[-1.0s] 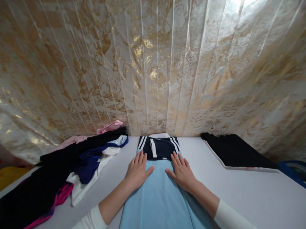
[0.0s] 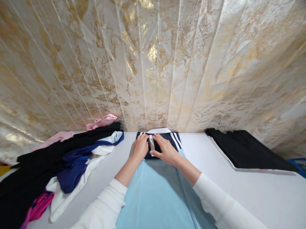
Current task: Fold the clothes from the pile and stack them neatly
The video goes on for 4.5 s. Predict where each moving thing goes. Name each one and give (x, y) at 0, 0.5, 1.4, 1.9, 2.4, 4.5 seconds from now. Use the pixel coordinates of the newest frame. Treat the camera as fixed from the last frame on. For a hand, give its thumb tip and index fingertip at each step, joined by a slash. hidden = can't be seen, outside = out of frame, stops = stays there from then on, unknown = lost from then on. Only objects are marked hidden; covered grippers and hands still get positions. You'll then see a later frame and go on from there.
light blue shirt with navy striped sleeves: (160, 182) (159, 182) (159, 182) (159, 181) (158, 183) outside
left hand: (145, 142)/(150, 138) (153, 149)/(156, 143) (153, 144)/(154, 138) (156, 149)/(155, 138) (142, 143)/(142, 136) outside
right hand: (152, 153)/(154, 138) (168, 135)/(161, 132) (161, 144)/(158, 136) (166, 143)/(170, 135) (161, 143)/(166, 136) outside

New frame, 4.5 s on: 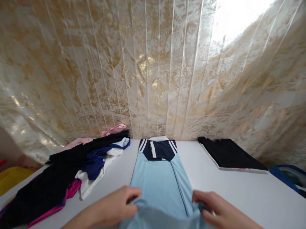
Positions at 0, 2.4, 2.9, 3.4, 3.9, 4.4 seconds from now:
light blue shirt with navy striped sleeves: (160, 184) hidden (159, 178) (159, 178) (160, 175) (159, 172)

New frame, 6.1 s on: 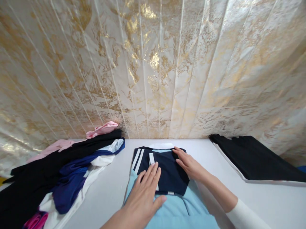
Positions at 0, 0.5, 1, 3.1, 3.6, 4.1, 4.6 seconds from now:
light blue shirt with navy striped sleeves: (164, 193) (167, 190) (166, 192) (165, 219) stops
left hand: (163, 194)/(162, 170) (165, 179)/(162, 161) (159, 181)/(157, 159) unknown
right hand: (176, 160)/(171, 151) (181, 151)/(177, 150) (181, 148)/(183, 152) (135, 215)/(127, 216) (131, 219)/(123, 213) outside/(140, 217) (152, 227)/(140, 228)

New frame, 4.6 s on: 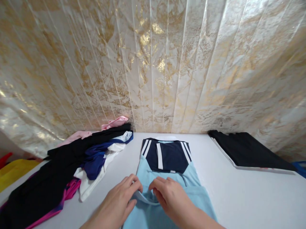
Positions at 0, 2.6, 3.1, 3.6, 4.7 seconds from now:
right hand: (157, 191)/(149, 192) (205, 191)/(202, 185) (206, 188)/(203, 186) (202, 184)/(197, 186) (213, 192)/(206, 185)

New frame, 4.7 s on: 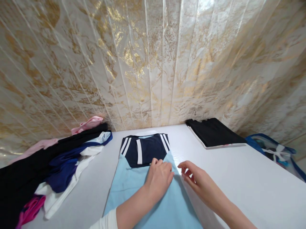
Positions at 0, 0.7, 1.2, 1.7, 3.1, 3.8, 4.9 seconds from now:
light blue shirt with navy striped sleeves: (150, 183) (149, 177) (149, 176) (148, 176) (147, 177) (147, 180) (148, 182)
left hand: (173, 171)/(171, 174) (170, 159)/(167, 162) (169, 160)/(166, 161) (165, 166)/(169, 163) (120, 216)/(122, 190) (145, 213)/(149, 197) unknown
right hand: (184, 175)/(179, 170) (197, 199)/(188, 189) (195, 199)/(188, 192) (190, 185)/(186, 184) (172, 198)/(169, 174) (168, 191)/(157, 182) (177, 168)/(173, 165)

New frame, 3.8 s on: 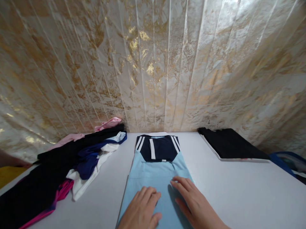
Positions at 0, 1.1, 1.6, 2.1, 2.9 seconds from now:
right hand: (180, 196)/(170, 184) (190, 174)/(185, 171) (189, 170)/(191, 174) (190, 170)/(187, 165) (195, 181)/(191, 169)

